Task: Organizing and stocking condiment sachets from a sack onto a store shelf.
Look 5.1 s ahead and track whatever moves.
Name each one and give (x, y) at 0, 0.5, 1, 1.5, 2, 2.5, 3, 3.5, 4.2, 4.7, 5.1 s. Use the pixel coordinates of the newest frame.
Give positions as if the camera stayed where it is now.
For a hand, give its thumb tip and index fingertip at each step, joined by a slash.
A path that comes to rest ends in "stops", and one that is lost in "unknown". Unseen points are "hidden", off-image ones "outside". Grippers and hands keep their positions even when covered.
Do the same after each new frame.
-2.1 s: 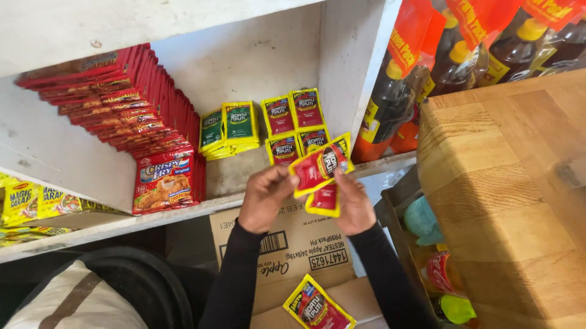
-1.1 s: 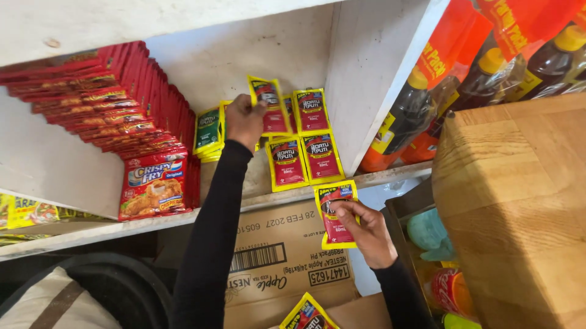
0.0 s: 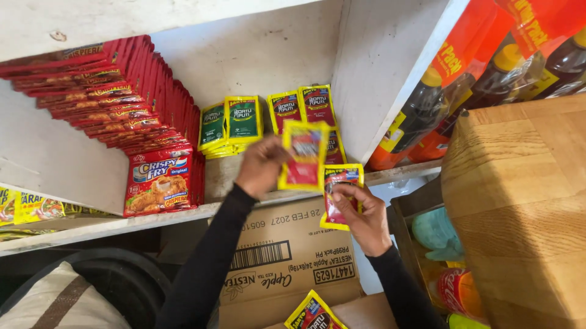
red Datu Puti soy sauce sachet: (304, 155) (279, 108) (285, 111) (285, 109) (286, 119) stops
red Datu Puti soy sauce sachet: (342, 196) (340, 214) (340, 215) (340, 210) (328, 195) (322, 160) (328, 161) stops
red Datu Puti soy sauce sachet: (316, 316) (316, 316) (316, 316) (316, 316) (316, 316) (316, 316) (316, 316) (316, 316) outside (300, 294) (294, 175)
left hand: (289, 154)/(292, 151) (274, 102)/(270, 104) (276, 109)/(267, 102) (275, 110)/(272, 103) (319, 186)/(320, 183) (312, 151)/(300, 153) (321, 151)/(307, 144) (291, 142)/(283, 121) (292, 320)/(283, 299) outside/(286, 323) (280, 187)/(284, 183)
right hand: (336, 198)/(334, 190) (338, 214)/(332, 208) (339, 215)/(332, 208) (341, 211)/(334, 204) (336, 199)/(334, 184) (336, 198)/(339, 179) (327, 216)/(333, 191) (326, 226)/(330, 196) outside/(323, 315) (302, 311)/(299, 302) (308, 197)/(307, 173)

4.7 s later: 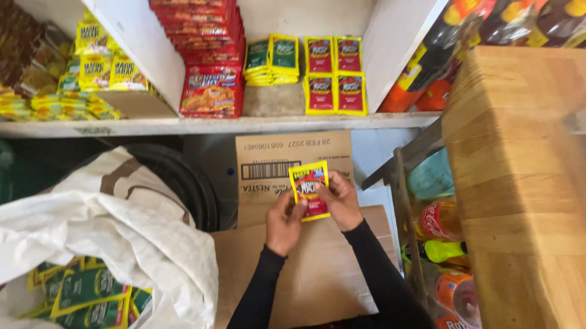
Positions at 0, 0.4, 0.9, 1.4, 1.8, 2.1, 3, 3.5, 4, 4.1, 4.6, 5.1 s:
red Datu Puti soy sauce sachet: (310, 191) (321, 98) (322, 91) stops
bunch of green Datu Puti vinegar sachets: hidden hidden hidden hidden hidden hidden hidden (119, 295) outside outside outside (62, 320)
left hand: (305, 201)/(305, 190) (312, 100)/(316, 97) (321, 88)/(312, 83) (322, 87)/(315, 83) (318, 93)/(313, 83) (321, 245)/(322, 219) (108, 327)/(108, 258) (104, 315)/(115, 280) outside/(38, 323) outside outside outside/(25, 327)
right hand: (316, 185)/(315, 179) (334, 109)/(336, 90) (347, 102)/(345, 88) (332, 102)/(347, 84) (331, 111)/(344, 88) (318, 163)/(325, 139) (246, 291)/(241, 267) (269, 276)/(267, 257) (300, 247)/(292, 239) (302, 246)/(292, 239) (283, 269)/(272, 261) (238, 240)/(234, 236)

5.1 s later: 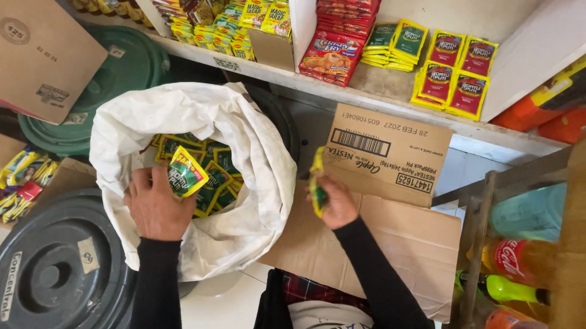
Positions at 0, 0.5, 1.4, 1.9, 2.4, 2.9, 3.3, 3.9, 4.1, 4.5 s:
bunch of green Datu Puti vinegar sachets: (186, 173) (353, 203) (390, 182) (385, 186) (387, 197) (415, 187) (408, 188) (391, 164) (384, 141) (385, 83)
left hand: (195, 189)/(167, 165) (338, 218)/(338, 185) (383, 178)/(384, 155) (351, 175)/(349, 163) (402, 169)/(400, 164) (400, 193)/(392, 169) (379, 180)/(383, 181) (369, 165)/(369, 163) (365, 140)/(364, 138) (368, 93)/(367, 91)
right hand: (316, 178)/(312, 176) (370, 186)/(375, 177) (396, 181)/(387, 164) (408, 181)/(386, 165) (421, 191)/(387, 172) (432, 185)/(408, 164) (428, 186)/(413, 161) (408, 157)/(394, 148) (390, 141)/(387, 136) (391, 82)/(388, 76)

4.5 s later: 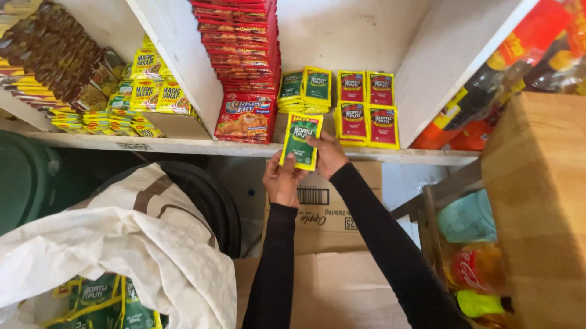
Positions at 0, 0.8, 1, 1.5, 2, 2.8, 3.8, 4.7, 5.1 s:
bunch of green Datu Puti vinegar sachets: (302, 141) (290, 124) stops
left hand: (288, 156)/(287, 152) (300, 198)/(298, 191) (301, 199)/(300, 192) (305, 204)/(305, 194) (308, 208)/(307, 197) (310, 211)/(308, 200) stops
right hand: (308, 137)/(304, 130) (293, 121)/(291, 118) (290, 123)/(287, 118) (286, 128)/(295, 122) (294, 117)/(298, 126) (289, 115)/(306, 104) (293, 128)/(302, 139) (305, 114)/(308, 117) (293, 122)/(303, 130)

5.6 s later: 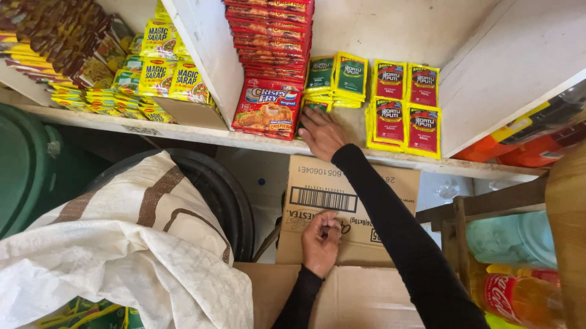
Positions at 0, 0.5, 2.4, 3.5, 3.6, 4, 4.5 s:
bunch of green Datu Puti vinegar sachets: hidden hidden outside (370, 326) (369, 325) (370, 322) (380, 325)
left hand: (337, 227)/(338, 215) (336, 233)/(338, 218) outside (365, 317)/(365, 311) (366, 314)/(366, 309) (366, 310)/(362, 302) (375, 321)/(364, 303)
right hand: (302, 129)/(302, 113) (294, 143)/(303, 115) (397, 318)/(386, 290) outside/(372, 315) (387, 328)/(371, 315) (369, 328)/(363, 314) (380, 326)/(369, 314)

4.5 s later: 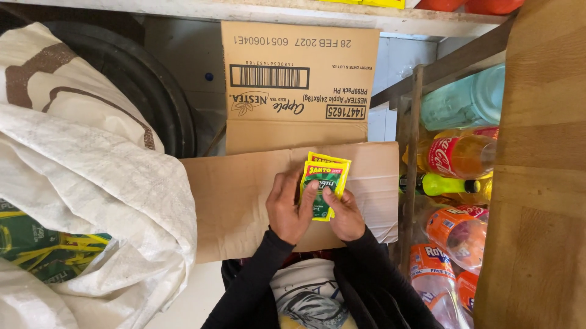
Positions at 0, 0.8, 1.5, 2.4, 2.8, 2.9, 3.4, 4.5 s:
bunch of green Datu Puti vinegar sachets: (323, 187) (313, 113) outside outside outside outside outside outside
left hand: (314, 181)/(304, 167) (296, 122)/(298, 107) outside outside outside outside outside outside
right hand: (327, 191)/(317, 182) (318, 117)/(313, 105) outside outside outside outside outside outside

